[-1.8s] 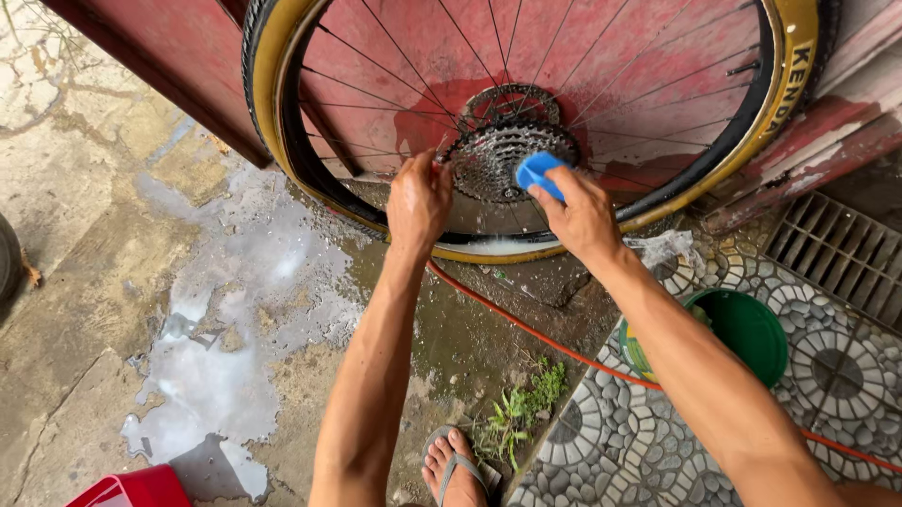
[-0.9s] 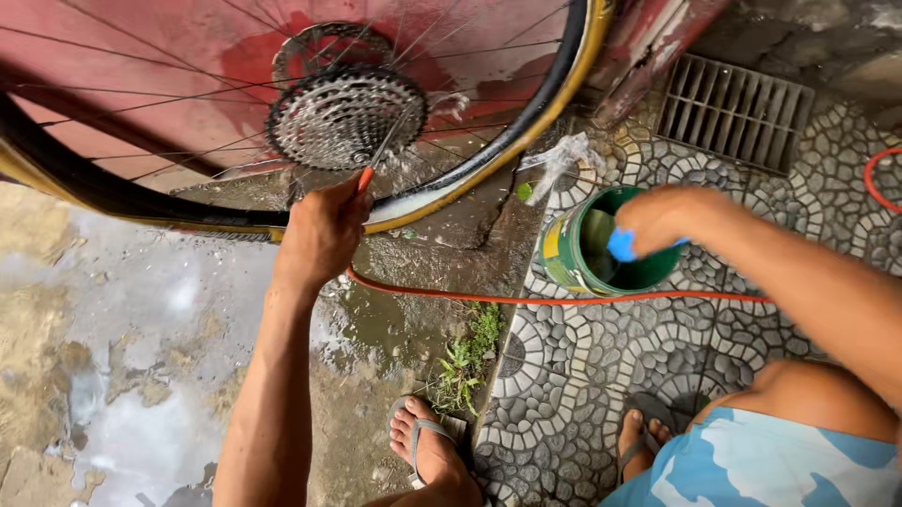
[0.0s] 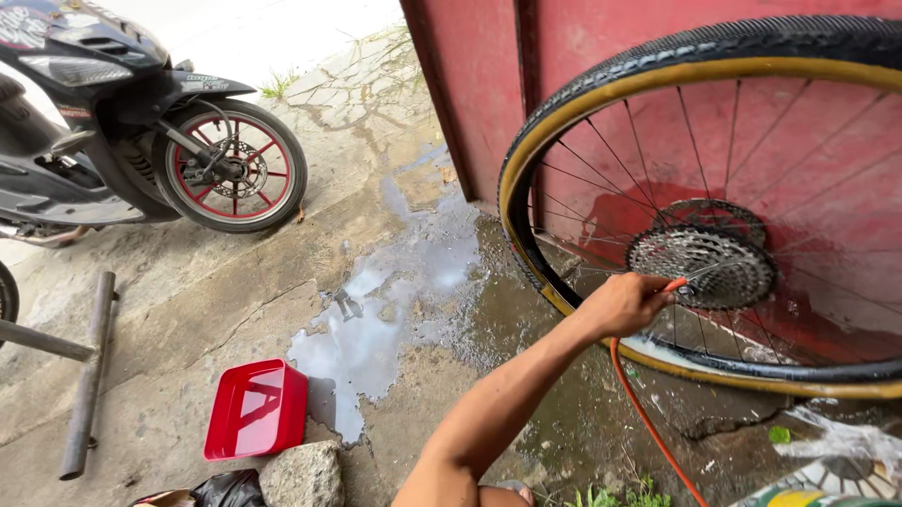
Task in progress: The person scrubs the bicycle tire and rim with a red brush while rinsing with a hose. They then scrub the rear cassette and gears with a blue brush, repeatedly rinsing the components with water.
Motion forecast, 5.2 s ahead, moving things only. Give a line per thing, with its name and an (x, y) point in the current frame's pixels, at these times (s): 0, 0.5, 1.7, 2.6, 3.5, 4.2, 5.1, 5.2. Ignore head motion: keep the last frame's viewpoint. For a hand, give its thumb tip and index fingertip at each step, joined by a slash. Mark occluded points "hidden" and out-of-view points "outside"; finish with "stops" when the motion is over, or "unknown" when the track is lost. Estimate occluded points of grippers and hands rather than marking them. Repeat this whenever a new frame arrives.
blue scrub brush: (855, 457) (832, 399) (736, 257) (770, 316) (760, 361) (760, 304) (733, 240) (781, 272)
orange water hose: (641, 413) (675, 456) (679, 467) (670, 501) (656, 483) (664, 468) (691, 477) (686, 478)
left hand: (669, 295)/(673, 284) (640, 256)/(632, 259) (680, 269)/(659, 281) (674, 312)/(669, 324) (667, 301)/(642, 312) (680, 296)/(656, 308) (684, 282)/(659, 295) (679, 283)/(655, 297)
right hand: (730, 432)/(739, 424) (832, 424)/(844, 392) (727, 285)/(746, 271) (752, 325)/(771, 312) (752, 346)/(761, 348) (743, 307)/(760, 308) (720, 261)/(732, 254) (770, 284)/(786, 275)

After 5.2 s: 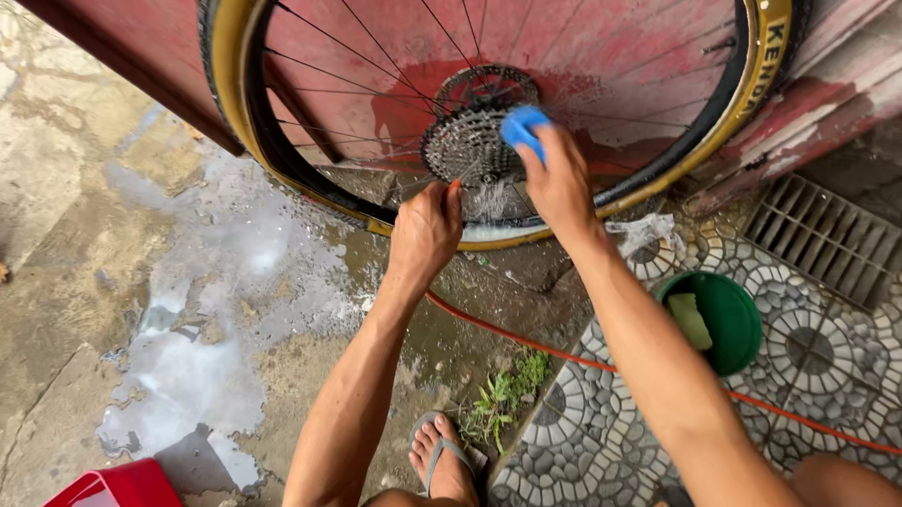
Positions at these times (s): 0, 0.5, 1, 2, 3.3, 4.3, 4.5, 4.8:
blue scrub brush: (526, 132) (532, 141) (557, 226) (551, 249) (697, 351) (514, 150) (506, 163) (496, 153)
orange water hose: (533, 342) (534, 341) (545, 343) (542, 339) (540, 343) (532, 363) stops
left hand: (455, 181)/(446, 203) (457, 181)/(446, 203) (494, 192)/(482, 216) (473, 184)/(466, 213) (463, 188)/(454, 214) (458, 201)/(447, 224) stops
right hand: (522, 147)/(531, 133) (525, 155)/(537, 147) (549, 224)/(556, 221) (547, 252)/(549, 246) (647, 345)/(666, 343) (527, 171)/(539, 151) (500, 171)/(511, 161) (503, 175)/(510, 165)

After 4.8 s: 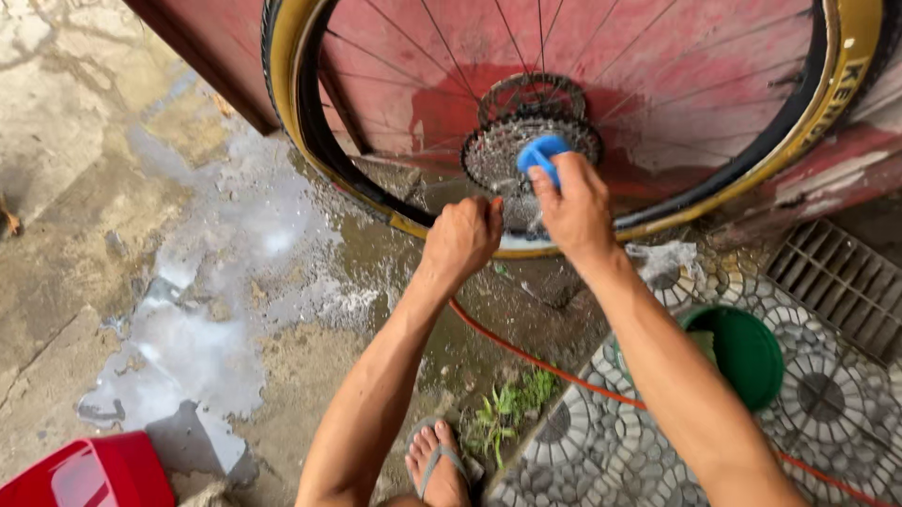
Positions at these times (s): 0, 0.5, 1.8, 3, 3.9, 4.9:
blue scrub brush: (544, 159) (541, 155) (680, 357) hidden hidden hidden
orange water hose: (550, 369) (552, 364) (570, 359) (561, 359) (555, 359) (558, 372)
yellow-green sponge: (702, 345) (702, 345) (709, 326) (576, 106) (711, 338) (685, 370)
left hand: (500, 206)/(483, 225) (510, 206)/(494, 223) (529, 212)/(509, 232) (527, 222)/(506, 235) (513, 225)/(495, 238) (500, 206)/(486, 222)
right hand: (546, 181)/(554, 172) (541, 171)/(553, 164) (704, 355)/(714, 331) (577, 147)/(600, 93) (658, 352)/(658, 350) (716, 371)/(714, 358)

